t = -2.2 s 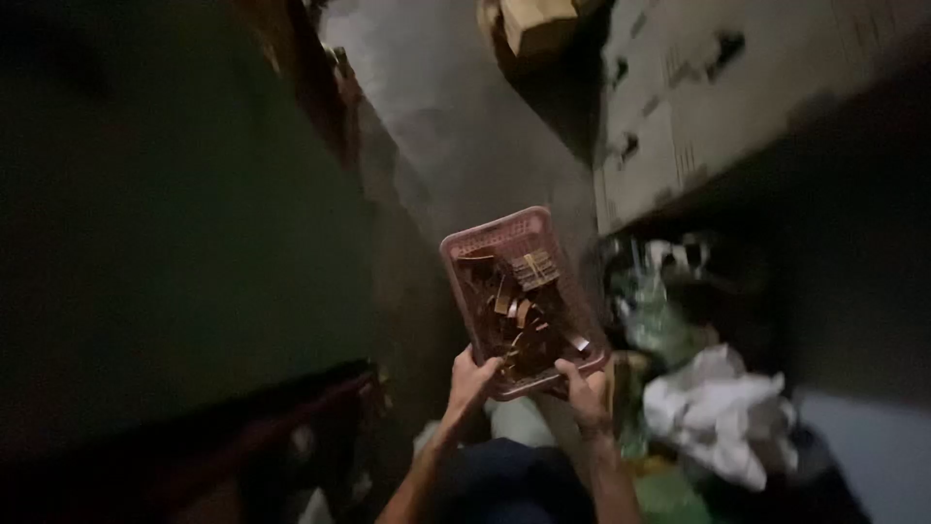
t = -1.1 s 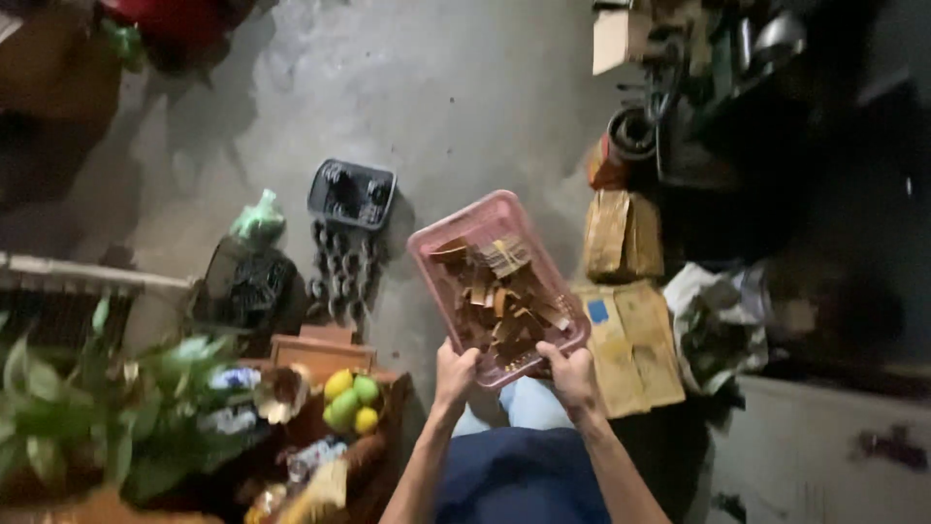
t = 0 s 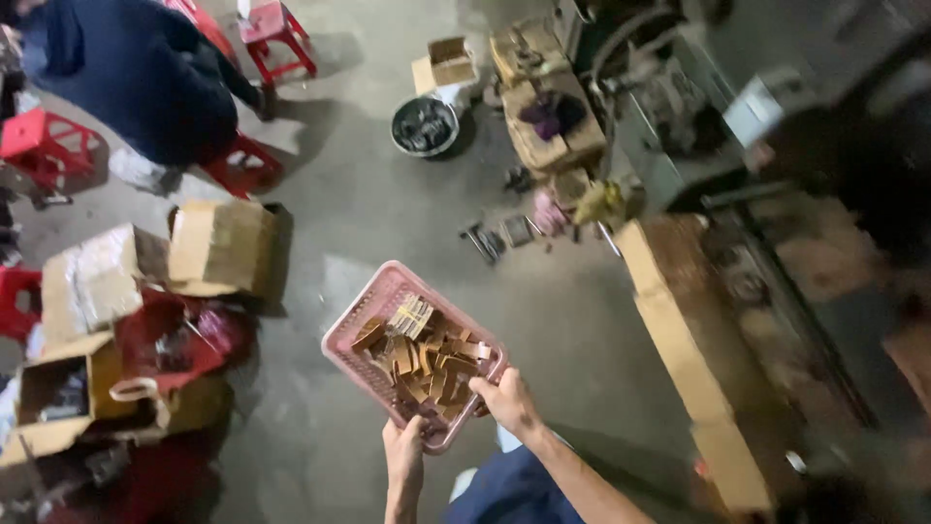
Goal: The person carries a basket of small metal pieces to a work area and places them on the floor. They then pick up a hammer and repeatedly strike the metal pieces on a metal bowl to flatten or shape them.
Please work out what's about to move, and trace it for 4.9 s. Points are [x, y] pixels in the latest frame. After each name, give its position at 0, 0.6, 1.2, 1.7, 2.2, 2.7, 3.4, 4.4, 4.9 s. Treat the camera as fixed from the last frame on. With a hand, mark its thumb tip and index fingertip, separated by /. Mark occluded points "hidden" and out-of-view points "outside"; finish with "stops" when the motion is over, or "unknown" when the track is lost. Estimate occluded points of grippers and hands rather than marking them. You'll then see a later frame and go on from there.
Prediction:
pink plastic basket: [416, 355] [282, 94] outside outside outside outside outside outside outside
bundle of strips tied with yellow band: [412, 316] [284, 73] outside outside outside outside outside outside outside
bunch of curved brown metal pieces: [428, 368] [294, 109] outside outside outside outside outside outside outside
left hand: [421, 423]/[426, 412] [279, 140]/[285, 135] outside outside outside outside outside outside outside
right hand: [477, 385]/[481, 391] [317, 112]/[319, 117] outside outside outside outside outside outside outside

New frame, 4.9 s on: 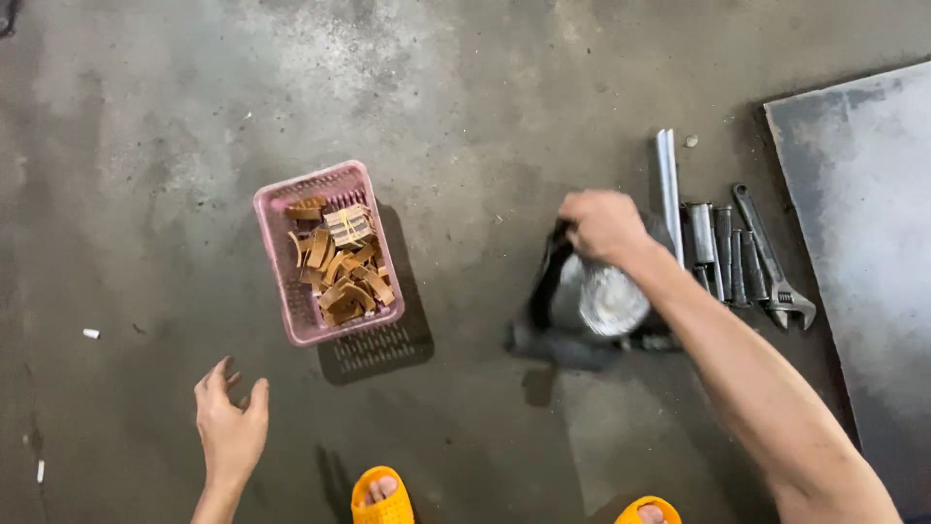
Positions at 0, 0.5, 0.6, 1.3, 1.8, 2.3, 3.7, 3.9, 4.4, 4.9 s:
domed metal bowl: [607, 298] [552, 198] [552, 198] [552, 198] [552, 198] [548, 196] [638, 229] [657, 231] [671, 231] [655, 234]
dark rubber sheet with pointed corner: [575, 313] [523, 231] [523, 231] [523, 231] [523, 231] [523, 231] [516, 134] [520, 193] [506, 202] [498, 199]
rounded dark rubber sheet: [640, 255] [626, 184] [626, 184] [626, 184] [626, 184] [626, 184] [511, 244] [541, 258] stops
hammer with long steel handle: [671, 211] [671, 211] [666, 200] [686, 231] [699, 231] stops
left hand: [261, 386]/[225, 364] [262, 427]/[237, 392] [304, 397]/[292, 362] [411, 353]/[410, 310] [508, 307]/[482, 294] [498, 264]/[487, 275] [475, 89]/[480, 115] [466, 163]/[456, 172] [470, 245]/[470, 253] [421, 307]/[422, 292]
right hand: [577, 228]/[572, 221] [612, 238]/[623, 237] [609, 296]/[616, 269] [698, 329]/[688, 314] [594, 229]/[608, 259] [611, 180]/[607, 222] [629, 260]/[666, 225] [644, 255]/[694, 222] [662, 235]/[712, 208] [677, 228]/[707, 218]

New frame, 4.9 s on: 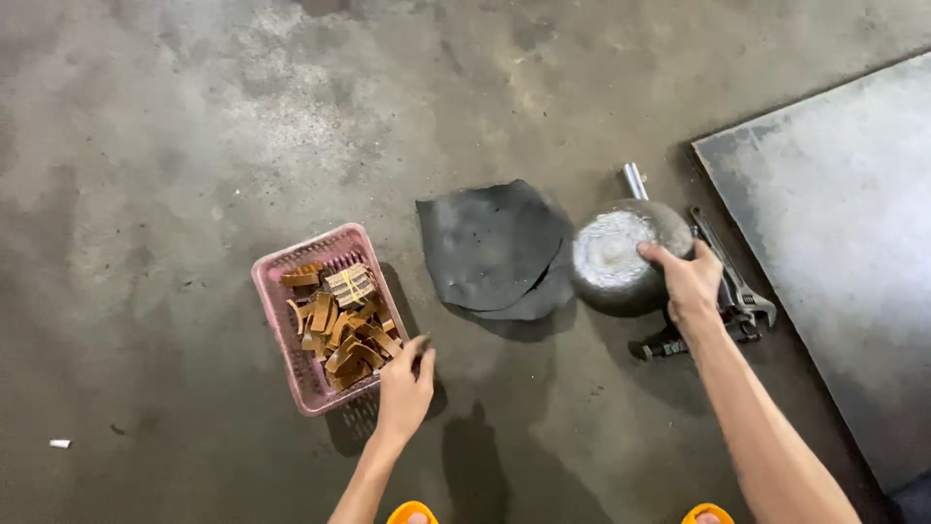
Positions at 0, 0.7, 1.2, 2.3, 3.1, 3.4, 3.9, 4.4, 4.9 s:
domed metal bowl: [630, 258] [531, 231] [502, 241] [502, 241] [503, 241] [498, 239] [514, 235] [504, 215] [500, 219]
left hand: [431, 355]/[429, 340] [454, 369]/[454, 356] [492, 335]/[490, 320] [491, 282]/[456, 256] [497, 301]/[456, 258] [505, 298]/[449, 256] [460, 272]/[430, 254] [489, 292]/[447, 252] [488, 298]/[446, 254]
right hand: [647, 250]/[669, 239] [563, 229]/[564, 228] [570, 268]/[579, 269] [553, 234]/[561, 243] [544, 204]/[552, 240] [501, 226]/[532, 232] [538, 232]/[564, 247] [550, 206]/[562, 198] [495, 182]/[499, 179]

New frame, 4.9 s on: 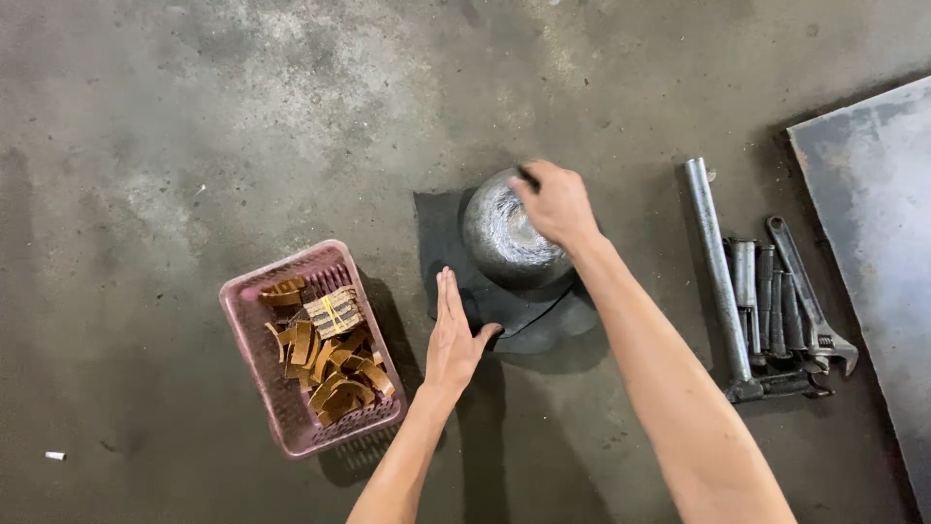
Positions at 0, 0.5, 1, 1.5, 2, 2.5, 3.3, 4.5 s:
pink plastic basket: [313, 348] [313, 348] [318, 338] [291, 367] [133, 335] [220, 247] stops
domed metal bowl: [518, 229] [514, 265] stops
bundle of strips tied with yellow band: [333, 313] [333, 313] [339, 304] [339, 323] [340, 343] stops
bunch of curved brown metal pieces: [329, 370] [329, 370] [328, 365] [325, 391] [322, 420] [322, 420] [323, 410] [316, 393]
left hand: [498, 326]/[449, 271] [498, 328]/[449, 269] [314, 382]/[289, 393] [308, 431]/[291, 401] [184, 399]/[126, 405] [259, 355]/[234, 339] [335, 428]/[341, 413] [344, 440]/[272, 435]
right hand: [514, 182]/[520, 174] [491, 225]/[491, 213] [375, 400]/[383, 373] [391, 370]/[397, 347] [404, 380]/[392, 338] [433, 370]/[435, 356] [455, 359]/[454, 342] [385, 390]/[393, 343]

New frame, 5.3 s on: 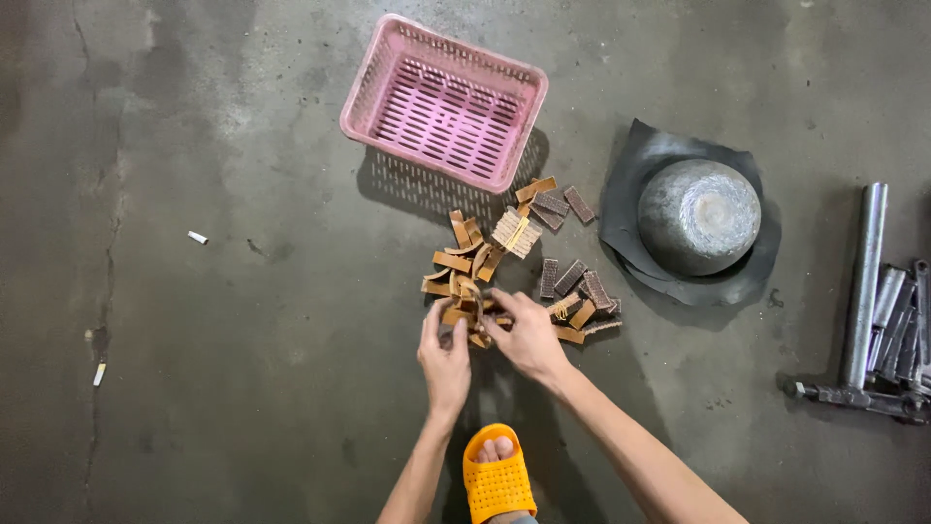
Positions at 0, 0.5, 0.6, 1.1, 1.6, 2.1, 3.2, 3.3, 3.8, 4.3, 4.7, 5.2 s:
bundle of strips tied with yellow band: [516, 233] [516, 233] [516, 233] [515, 298] [515, 299] [515, 299] [515, 299] [515, 299] [515, 299] [515, 299] [515, 299] [516, 308]
bunch of curved brown metal pieces: [463, 269] [463, 269] [463, 269] [477, 259] [462, 252] [447, 264] [444, 262] [442, 257] [453, 262] [461, 207] [451, 114] [451, 114]
small handful of curved brown metal pieces: [470, 311] [458, 120] [449, 107] [449, 107] [449, 107] [449, 107] [449, 107] [449, 107] [449, 107] [449, 107] hidden hidden
left hand: [463, 322]/[451, 297] [431, 158]/[386, 119] [436, 209]/[421, 181] [488, 300]/[492, 238] [470, 266]/[469, 249] [443, 286]/[420, 253] [438, 285]/[414, 265] [434, 283]/[408, 264] [452, 283]/[437, 248] [449, 228]/[441, 186] [434, 147]/[437, 122] [507, 327]/[508, 274]
right hand: [484, 322]/[487, 294] [465, 153]/[507, 97] [483, 224]/[504, 169] [513, 326]/[529, 272] [526, 206]/[525, 191] [551, 201]/[554, 189] [513, 274]/[519, 256] [512, 263]/[523, 248] [467, 274]/[451, 240] [475, 229]/[456, 178] [517, 130]/[502, 78] [583, 314]/[578, 301]

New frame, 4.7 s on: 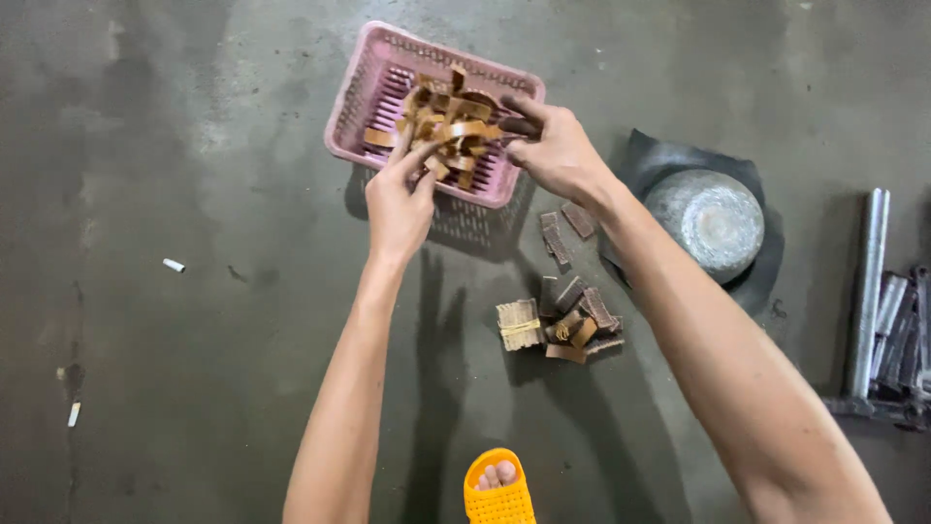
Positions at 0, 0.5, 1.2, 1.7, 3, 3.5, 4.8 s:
left hand: [432, 173]/[435, 146] [510, 350]/[510, 295] [580, 362]/[574, 356] [574, 369]/[562, 369] [522, 222]/[536, 173] outside outside
right hand: [520, 153]/[503, 97] [589, 336]/[584, 323] [623, 313]/[628, 303] [586, 303]/[592, 298] [881, 461]/[882, 443] outside outside

